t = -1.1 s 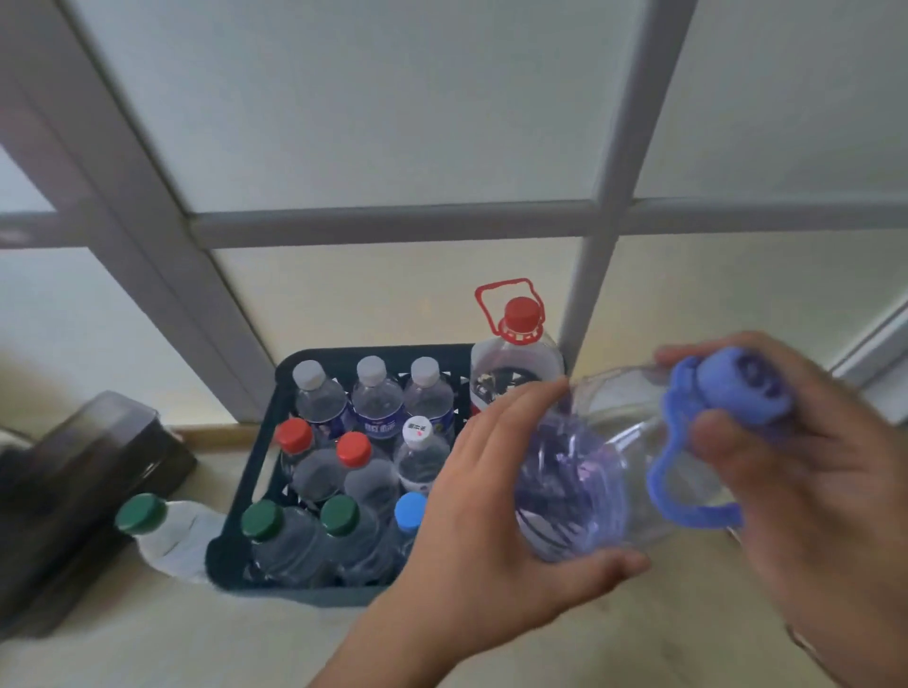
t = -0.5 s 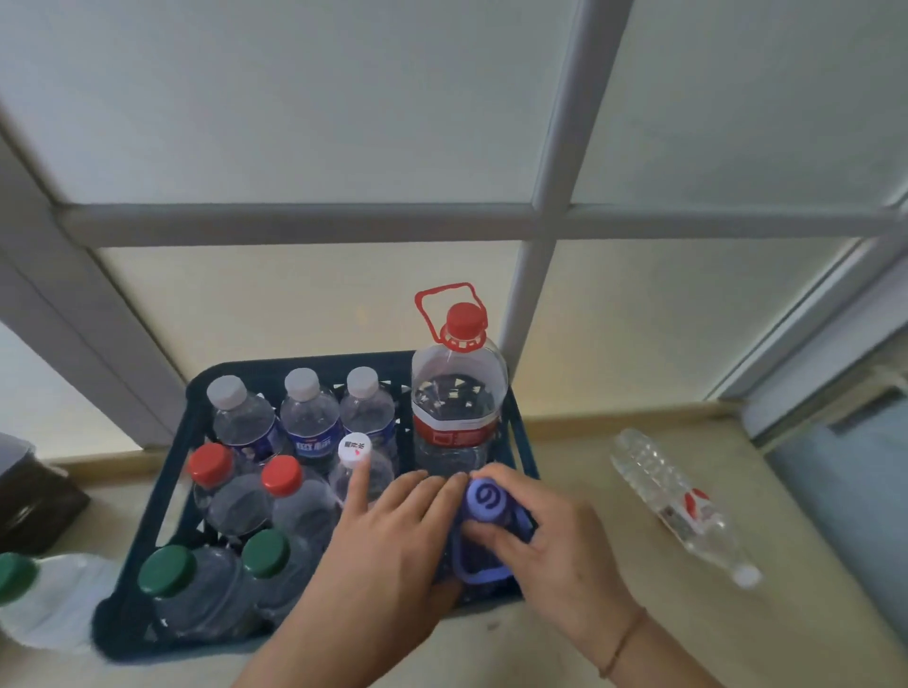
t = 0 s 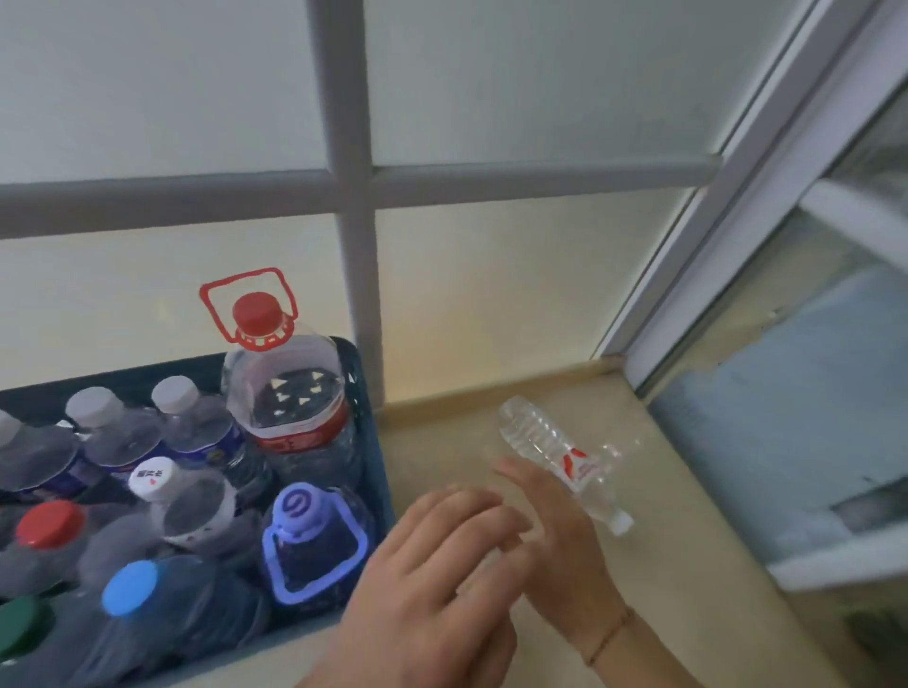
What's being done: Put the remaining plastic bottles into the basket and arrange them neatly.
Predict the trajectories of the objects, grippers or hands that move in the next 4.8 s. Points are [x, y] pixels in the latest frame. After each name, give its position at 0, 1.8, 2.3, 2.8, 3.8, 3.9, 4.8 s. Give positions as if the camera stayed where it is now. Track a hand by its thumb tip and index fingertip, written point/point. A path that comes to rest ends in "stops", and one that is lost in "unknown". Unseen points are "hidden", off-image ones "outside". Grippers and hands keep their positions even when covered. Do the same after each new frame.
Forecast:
clear bottle with white cap and red-white label: [563, 461] hidden hidden outside stops
clear bottle with red cap: [92, 545] [92, 545] [92, 545] [92, 545] [116, 529] [108, 521] [114, 527]
small bottle with printed white cap: [189, 504] [189, 504] [189, 504] [189, 504] [150, 514] [145, 514] [2, 553]

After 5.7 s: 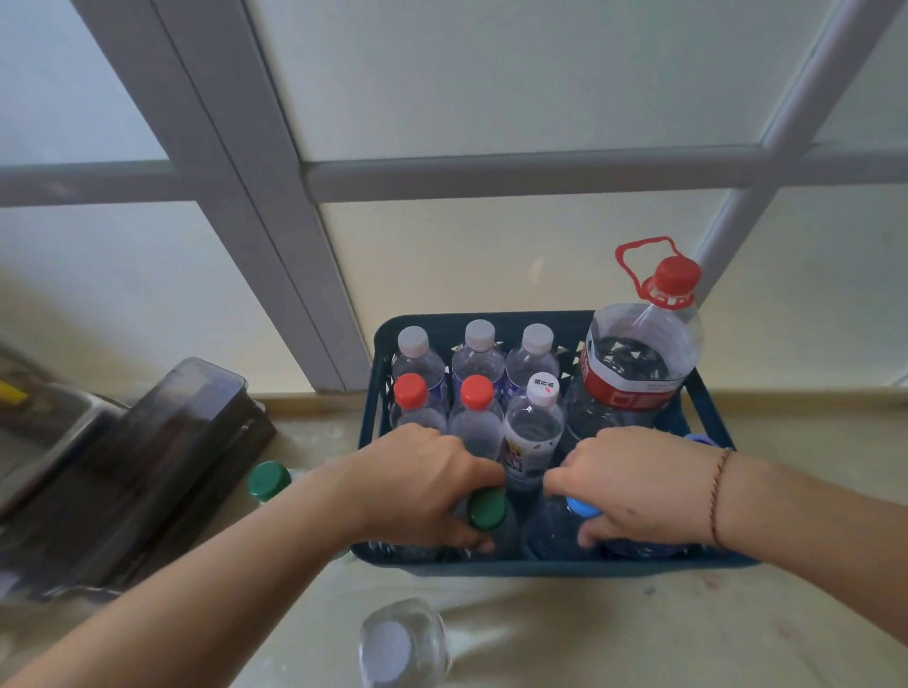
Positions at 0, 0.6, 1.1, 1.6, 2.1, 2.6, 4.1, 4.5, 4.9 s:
clear bottle with white cap and red-white label: [404, 645] [404, 645] [404, 645] [397, 661] [357, 564] [445, 416] [430, 468] [430, 468] hidden
green-capped water bottle with green-white label: [281, 492] [281, 492] [281, 492] [281, 492] [281, 492] [281, 492] [271, 520] [331, 271] [555, 333]
clear bottle with green cap: [413, 520] [417, 520] [411, 515] [385, 526] [385, 526] [385, 526] [385, 526] [385, 526] hidden
clear bottle with green cap: [490, 525] [487, 514] [490, 514] [469, 516] [469, 516] [469, 516] [469, 516] [469, 516] [510, 494]
left hand: [492, 534]/[494, 482] [432, 528]/[440, 472] [438, 536]/[456, 458] outside/[385, 628] [414, 645]/[334, 530] [470, 472]/[443, 410] [346, 539]/[308, 500] [444, 389]/[370, 283] [552, 506]/[480, 460]
right hand: [570, 531]/[553, 486] [479, 520]/[480, 468] [484, 526]/[471, 467] outside/[370, 626] [317, 526]/[246, 442] [424, 359]/[407, 311] [265, 494]/[254, 463] [319, 163]/[331, 89] [549, 260]/[546, 219]

